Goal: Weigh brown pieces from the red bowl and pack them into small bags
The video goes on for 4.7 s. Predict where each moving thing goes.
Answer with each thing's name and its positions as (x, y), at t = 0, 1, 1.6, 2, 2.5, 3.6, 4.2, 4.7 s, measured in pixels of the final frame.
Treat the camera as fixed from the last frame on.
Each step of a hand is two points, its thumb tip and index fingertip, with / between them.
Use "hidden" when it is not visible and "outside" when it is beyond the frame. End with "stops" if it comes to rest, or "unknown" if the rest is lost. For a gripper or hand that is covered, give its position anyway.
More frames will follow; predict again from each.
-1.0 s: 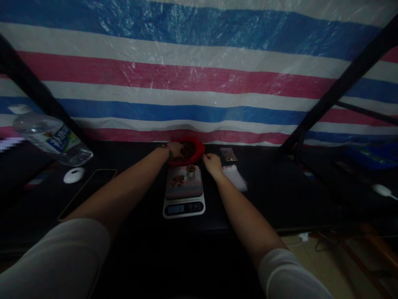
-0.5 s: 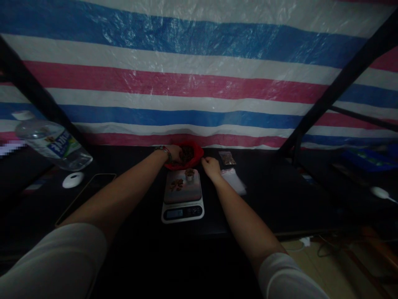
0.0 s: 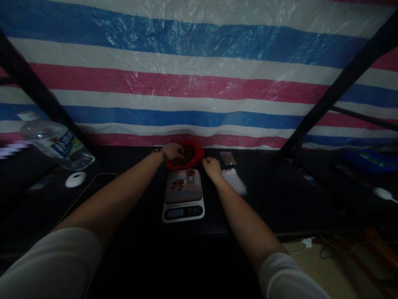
small clear zip bag: (234, 181) (234, 181) (234, 181) (234, 181) (234, 181) (225, 177) (174, 164) (168, 163)
portion of brown pieces: (182, 154) (178, 179) (177, 181) (177, 184) stops
left hand: (183, 158)/(183, 155) (180, 178)/(184, 178) (179, 176)/(183, 175) (179, 178)/(182, 179) (174, 169)/(179, 168) (172, 166)/(173, 172) (171, 168)/(175, 168) (171, 166)/(173, 168)
right hand: (203, 159)/(203, 166) (204, 159)/(204, 167) (203, 159)/(205, 167) (204, 159)/(205, 167) (205, 159)/(206, 166) (229, 180)/(230, 183) (180, 159)/(175, 154) (171, 175)/(167, 164)

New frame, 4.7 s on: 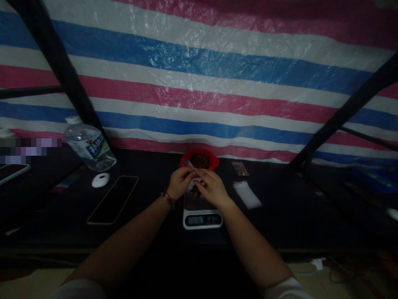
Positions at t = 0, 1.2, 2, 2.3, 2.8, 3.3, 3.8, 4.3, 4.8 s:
small clear zip bag: (193, 170) (195, 176) (197, 174) (197, 173) (194, 182) (192, 177) (197, 181) stops
left hand: (195, 173)/(195, 176) (195, 179)/(196, 181) (195, 178)/(193, 182) (199, 183)/(199, 183) (197, 192)/(202, 169) (196, 184)/(194, 164) (202, 190)/(202, 172) stops
right hand: (195, 182)/(192, 171) (198, 180)/(193, 177) (204, 178)/(197, 176) (202, 179)/(194, 173) (195, 186)/(192, 177) (209, 185)/(208, 168) (207, 182)/(205, 170) (205, 183)/(204, 174) (206, 182)/(207, 166)

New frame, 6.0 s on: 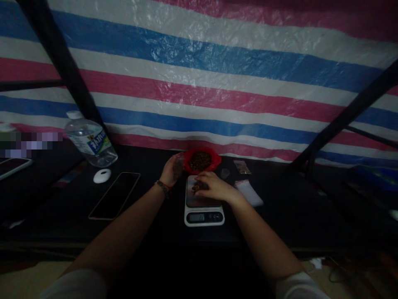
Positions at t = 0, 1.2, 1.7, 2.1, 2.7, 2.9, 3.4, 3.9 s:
small clear zip bag: (179, 165) (187, 168) (187, 167) (190, 169) (190, 174) (190, 173) (188, 171) (187, 171)
left hand: (178, 155)/(184, 155) (189, 166)/(192, 162) (192, 169)/(194, 163) (194, 175)/(195, 165) (197, 181)/(197, 170) (197, 182)/(198, 170) (195, 176)/(196, 166) (195, 176)/(196, 165)
right hand: (197, 194)/(194, 182) (203, 190)/(198, 191) (205, 187)/(200, 190) (205, 178)/(200, 180) (193, 173)/(187, 174) (192, 174)/(187, 171) (208, 179)/(205, 181) (195, 194)/(194, 191)

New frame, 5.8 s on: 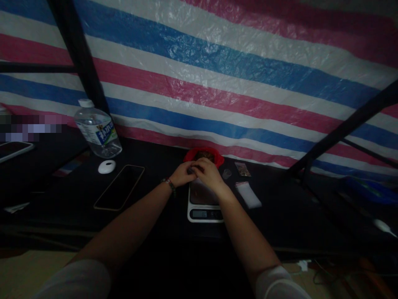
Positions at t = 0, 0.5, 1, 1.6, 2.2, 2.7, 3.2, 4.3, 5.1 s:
small clear zip bag: (192, 170) (190, 164) (197, 167) (207, 167) (205, 173) (207, 176) (208, 178) stops
portion of brown pieces: (193, 169) (190, 166) (197, 168) (205, 171) (206, 176) (208, 179) stops
left hand: (196, 175)/(200, 167) (196, 168)/(196, 159) (201, 174)/(202, 160) (209, 182)/(203, 155) (207, 179)/(207, 174) (207, 178)/(205, 178) (204, 171)/(204, 171) (205, 171)/(204, 173) (209, 173)/(207, 177)
right hand: (194, 168)/(191, 168) (198, 184)/(195, 182) (207, 174)/(202, 171) (219, 166)/(214, 167) (212, 175)/(211, 170) (214, 172)/(212, 172) (215, 171)/(213, 171) (213, 173)/(213, 174) (212, 174)/(210, 176)

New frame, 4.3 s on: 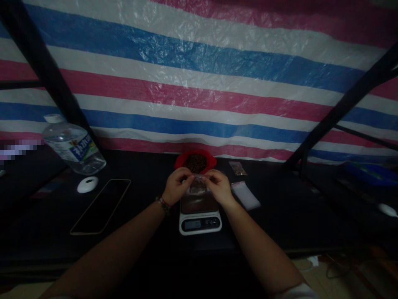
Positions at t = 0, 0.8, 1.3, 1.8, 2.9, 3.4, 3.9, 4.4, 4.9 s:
small clear cup: (221, 175) (221, 175) (221, 175) (221, 175) (217, 171) (216, 170) (204, 162) (194, 165) (193, 164)
small clear zip bag: (197, 185) (198, 187) (201, 183) hidden (233, 169) stops
portion of brown pieces: (197, 188) (198, 188) (201, 186) hidden (234, 172) stops
left hand: (193, 177)/(193, 179) (197, 179)/(196, 183) (193, 175)/(191, 178) (182, 167)/(185, 166) (183, 169)/(187, 166) (195, 171)/(193, 170) (183, 170)/(185, 157) (182, 171)/(187, 163) (183, 167)/(185, 163)

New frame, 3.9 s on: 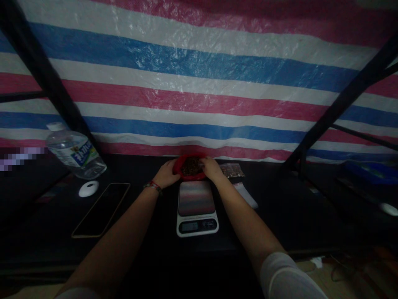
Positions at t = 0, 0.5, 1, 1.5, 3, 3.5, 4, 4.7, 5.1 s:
small clear cup: (201, 164) (191, 168) (191, 167) (191, 165) (192, 166) (193, 166) (193, 165) (198, 186) (197, 188)
left hand: (181, 172)/(182, 160) (180, 174)/(184, 165) (181, 169)/(183, 165) (180, 169)/(180, 167) (184, 169)/(185, 163) (177, 170)/(179, 166) (176, 170)/(179, 166) (167, 168)/(171, 161) (166, 168)/(169, 160)
right hand: (202, 166)/(197, 162) (192, 172)/(186, 169) (192, 172)/(185, 167) (192, 169)/(192, 162) (191, 172)/(187, 164) (191, 171)/(191, 154) (191, 171)/(190, 157) (197, 193)/(194, 183) (203, 192)/(201, 181)

